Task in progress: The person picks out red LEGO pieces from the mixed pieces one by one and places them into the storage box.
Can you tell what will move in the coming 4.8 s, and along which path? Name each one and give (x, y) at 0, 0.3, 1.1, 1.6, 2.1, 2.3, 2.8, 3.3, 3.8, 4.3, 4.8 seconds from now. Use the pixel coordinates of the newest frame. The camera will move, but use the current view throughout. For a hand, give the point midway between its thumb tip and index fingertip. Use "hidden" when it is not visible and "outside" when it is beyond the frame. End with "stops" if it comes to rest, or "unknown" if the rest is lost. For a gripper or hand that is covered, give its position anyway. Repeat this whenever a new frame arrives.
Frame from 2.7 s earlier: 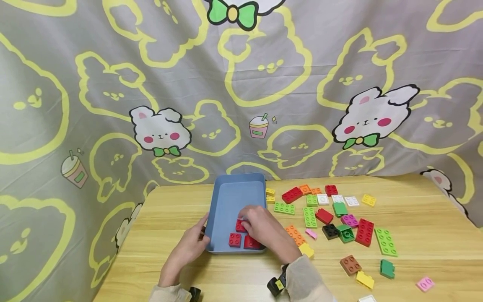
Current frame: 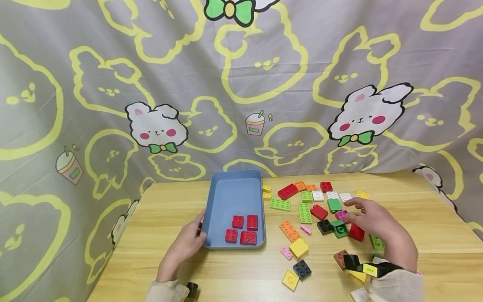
long red 2x4 LEGO plate: (357, 232) (357, 232) (357, 230) (357, 229) (359, 226) (359, 222) (344, 213) (324, 208) (312, 200) (297, 195) (274, 198)
right hand: (346, 212) (355, 213) (355, 221) (354, 222) (357, 221) (359, 216) (344, 207) (323, 201) (308, 193) (296, 194) (270, 198)

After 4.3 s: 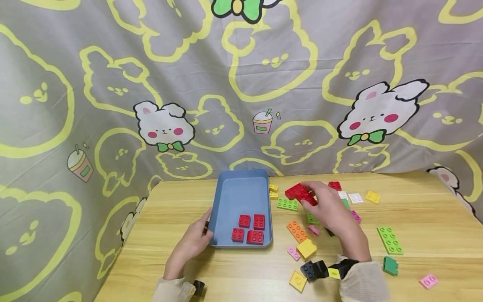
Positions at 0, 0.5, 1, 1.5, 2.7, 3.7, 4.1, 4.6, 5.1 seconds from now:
long red 2x4 LEGO plate: (305, 195) (282, 198) (258, 204) (238, 216) (220, 232) (225, 229) stops
right hand: (303, 194) (278, 198) (254, 206) (235, 217) (219, 237) (265, 216) (304, 204) (329, 196) (328, 209)

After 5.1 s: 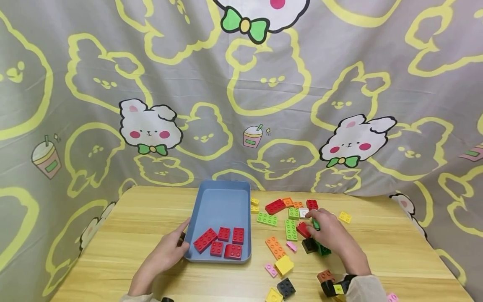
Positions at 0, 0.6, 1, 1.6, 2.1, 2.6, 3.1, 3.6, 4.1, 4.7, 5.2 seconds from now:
small red LEGO brick: (303, 230) (303, 227) (302, 226) (296, 221) (276, 221) (253, 219) (238, 217) (235, 220) stops
right hand: (307, 224) (300, 230) (299, 228) (290, 221) (268, 222) (246, 223) (234, 220) (233, 222) (233, 224) (236, 211) (263, 205)

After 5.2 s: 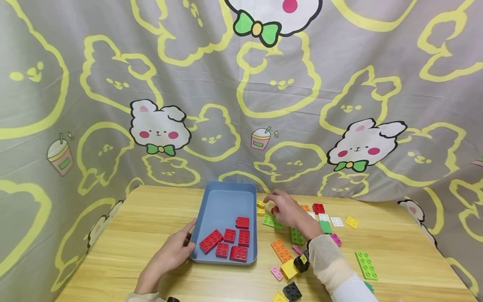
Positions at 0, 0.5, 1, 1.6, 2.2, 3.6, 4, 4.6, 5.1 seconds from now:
long red LEGO brick: (279, 209) (277, 211) (278, 209) (277, 209) (262, 208) (220, 219) (214, 221) (213, 223) (217, 222)
right hand: (269, 207) (277, 215) (278, 213) (276, 210) (259, 209) (217, 220) (212, 221) (214, 224) (218, 218)

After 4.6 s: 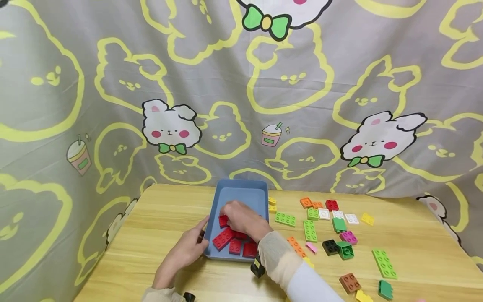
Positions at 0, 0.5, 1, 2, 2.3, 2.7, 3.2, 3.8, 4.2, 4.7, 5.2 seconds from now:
square red LEGO brick: (332, 205) (332, 205) (332, 205) (332, 205) (332, 205) (329, 205) (331, 204) (310, 197) (291, 198) (275, 201) (259, 203)
right hand: (226, 222) (230, 215) (257, 204) (317, 200) (322, 206) (327, 209) (329, 208) (306, 200) (289, 201) (272, 204) (256, 206)

